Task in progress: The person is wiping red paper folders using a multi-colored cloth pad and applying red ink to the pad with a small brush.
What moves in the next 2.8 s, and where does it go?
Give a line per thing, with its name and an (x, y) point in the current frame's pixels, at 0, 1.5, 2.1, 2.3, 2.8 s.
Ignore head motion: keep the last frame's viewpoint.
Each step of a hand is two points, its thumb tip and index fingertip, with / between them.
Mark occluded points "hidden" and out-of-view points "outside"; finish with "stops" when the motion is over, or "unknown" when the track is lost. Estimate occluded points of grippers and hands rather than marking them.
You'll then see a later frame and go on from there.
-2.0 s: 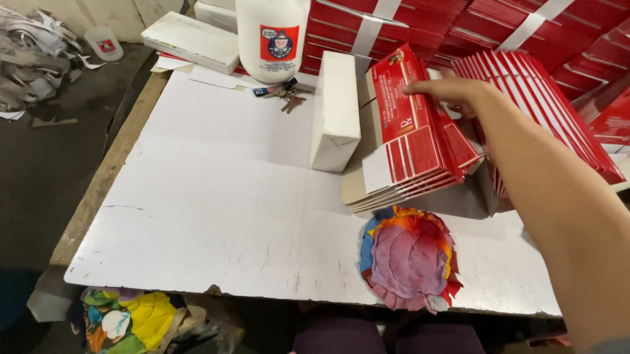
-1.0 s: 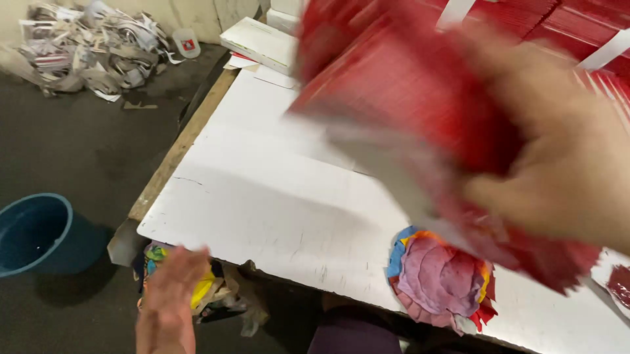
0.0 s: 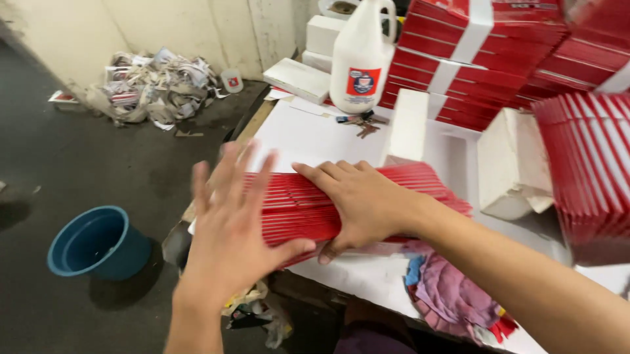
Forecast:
stack of red paper folders: (325, 208) (346, 220) (347, 216) (349, 203) outside
left hand: (313, 246)/(261, 155) (272, 263)/(250, 169) (276, 249)/(231, 180) (279, 231)/(243, 170) outside/(309, 311)
right hand: (327, 261)/(299, 160) (441, 248)/(409, 165) (441, 241)/(453, 158) (445, 230)/(451, 155) outside

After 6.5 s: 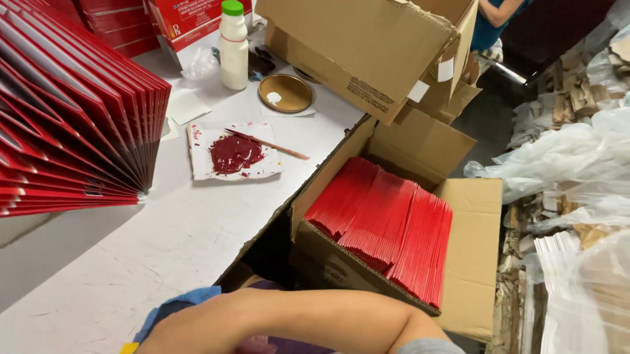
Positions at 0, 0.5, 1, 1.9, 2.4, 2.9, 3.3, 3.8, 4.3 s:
multi-colored cloth pad with pink center: hidden outside outside outside outside outside outside (152, 352) outside

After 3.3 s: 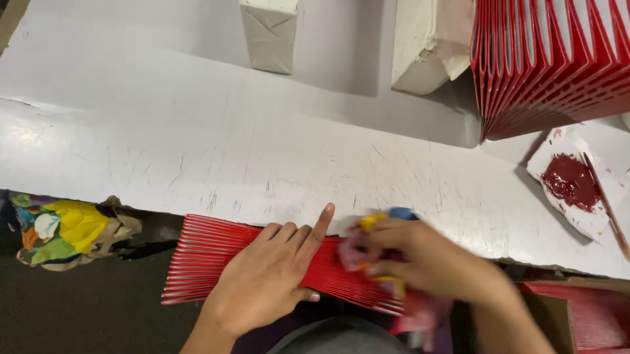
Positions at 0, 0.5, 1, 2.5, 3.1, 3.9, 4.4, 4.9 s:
stack of red paper folders: (290, 265) (288, 267) (286, 264) (273, 270) (288, 296) (275, 276) (294, 271) (268, 298)
multi-colored cloth pad with pink center: (389, 270) (413, 260) (363, 275) (316, 246) (333, 263) (354, 281) (414, 298) (423, 277)
left hand: (315, 300)/(326, 206) (314, 301)/(323, 203) (270, 315)/(266, 208) (251, 290)/(176, 190) (261, 328)/(240, 250) (238, 307)/(233, 235) (273, 295)/(282, 226) (257, 343)/(255, 249)
right hand: (365, 275)/(368, 261) (380, 251)/(381, 240) (353, 308)/(355, 293) (275, 245)/(276, 238) (297, 269)/(297, 261) (319, 322)/(317, 311) (416, 297)/(417, 285) (448, 256)/(441, 245)

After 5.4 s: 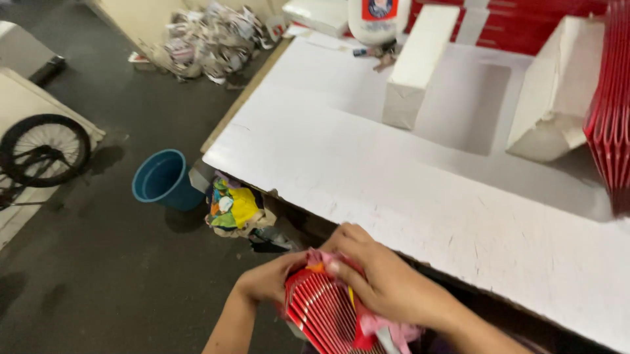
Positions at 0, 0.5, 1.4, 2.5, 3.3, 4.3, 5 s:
stack of red paper folders: (323, 310) (333, 318) (329, 325) (356, 314) (363, 335) (371, 335) (372, 349)
multi-colored cloth pad with pink center: (359, 300) (374, 285) (365, 301) (393, 261) (357, 279) (342, 283) (359, 293)
left hand: (299, 316)/(323, 262) (297, 326)/(340, 269) (305, 320)/(346, 269) (320, 315)/(358, 277) (312, 322)/(341, 298) (346, 258)/(363, 268) (333, 301)/(351, 288)
right hand: (325, 270)/(317, 257) (370, 227)/(341, 257) (357, 292)/(349, 271) (398, 225)/(379, 242) (347, 280)/(331, 266) (328, 274)/(323, 277) (334, 286)/(331, 286)

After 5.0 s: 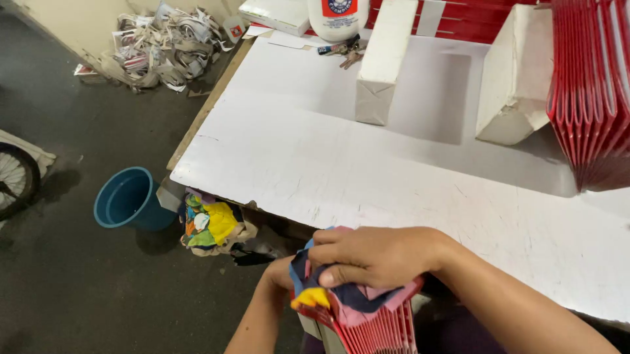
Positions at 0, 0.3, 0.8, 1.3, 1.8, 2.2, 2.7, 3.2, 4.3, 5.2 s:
stack of red paper folders: (369, 326) (359, 327) (356, 309) (356, 312) (354, 307) (351, 304) (360, 318) (360, 335) (370, 320) (365, 314)
multi-colored cloth pad with pink center: (349, 283) (350, 280) (378, 247) (381, 257) (374, 247) (391, 254) (392, 279) (353, 296) (360, 260) (371, 239)
left hand: (324, 287)/(340, 271) (315, 311)/(344, 264) (316, 313)/(352, 263) (319, 308)/(356, 260) (326, 310)/(356, 261) (325, 306)/(355, 263) (320, 308)/(350, 260) (382, 286)/(376, 256) (335, 292)/(358, 252) (322, 321)/(362, 264)
right hand: (322, 282)/(320, 280) (332, 250)/(329, 257) (374, 210)/(357, 217) (356, 243)/(344, 241) (370, 229)/(360, 236) (400, 223)/(378, 220) (367, 259)/(363, 252) (332, 285)/(318, 271) (346, 241)/(349, 253) (356, 227)/(349, 238)

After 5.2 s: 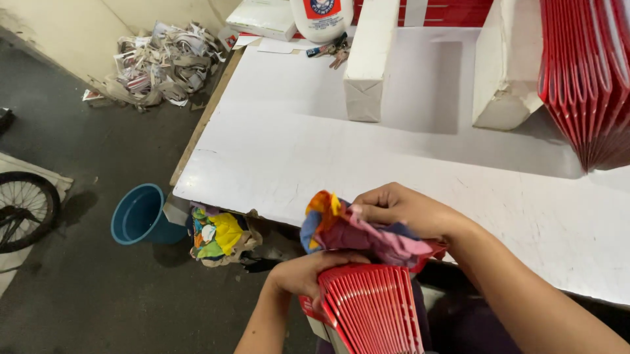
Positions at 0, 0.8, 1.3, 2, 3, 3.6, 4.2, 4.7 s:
stack of red paper folders: (369, 310) (359, 312) (321, 277) (317, 320) (347, 318) (335, 323) (340, 322) (340, 319)
multi-colored cloth pad with pink center: (366, 234) (388, 236) (463, 265) (432, 292) (470, 334) (470, 352) outside outside
left hand: (326, 319)/(364, 260) (319, 325)/(361, 270) (292, 285)/(288, 244) outside/(383, 274) (409, 316)/(415, 291) outside/(414, 283) (417, 351)/(401, 271) (420, 350)/(406, 268)
right hand: (349, 223)/(345, 235) (384, 213)/(384, 227) (500, 191)/(486, 199) (430, 267)/(450, 257) (459, 312)/(484, 323) (463, 336)/(476, 335) (509, 342)/(519, 342) (485, 349)/(496, 338)

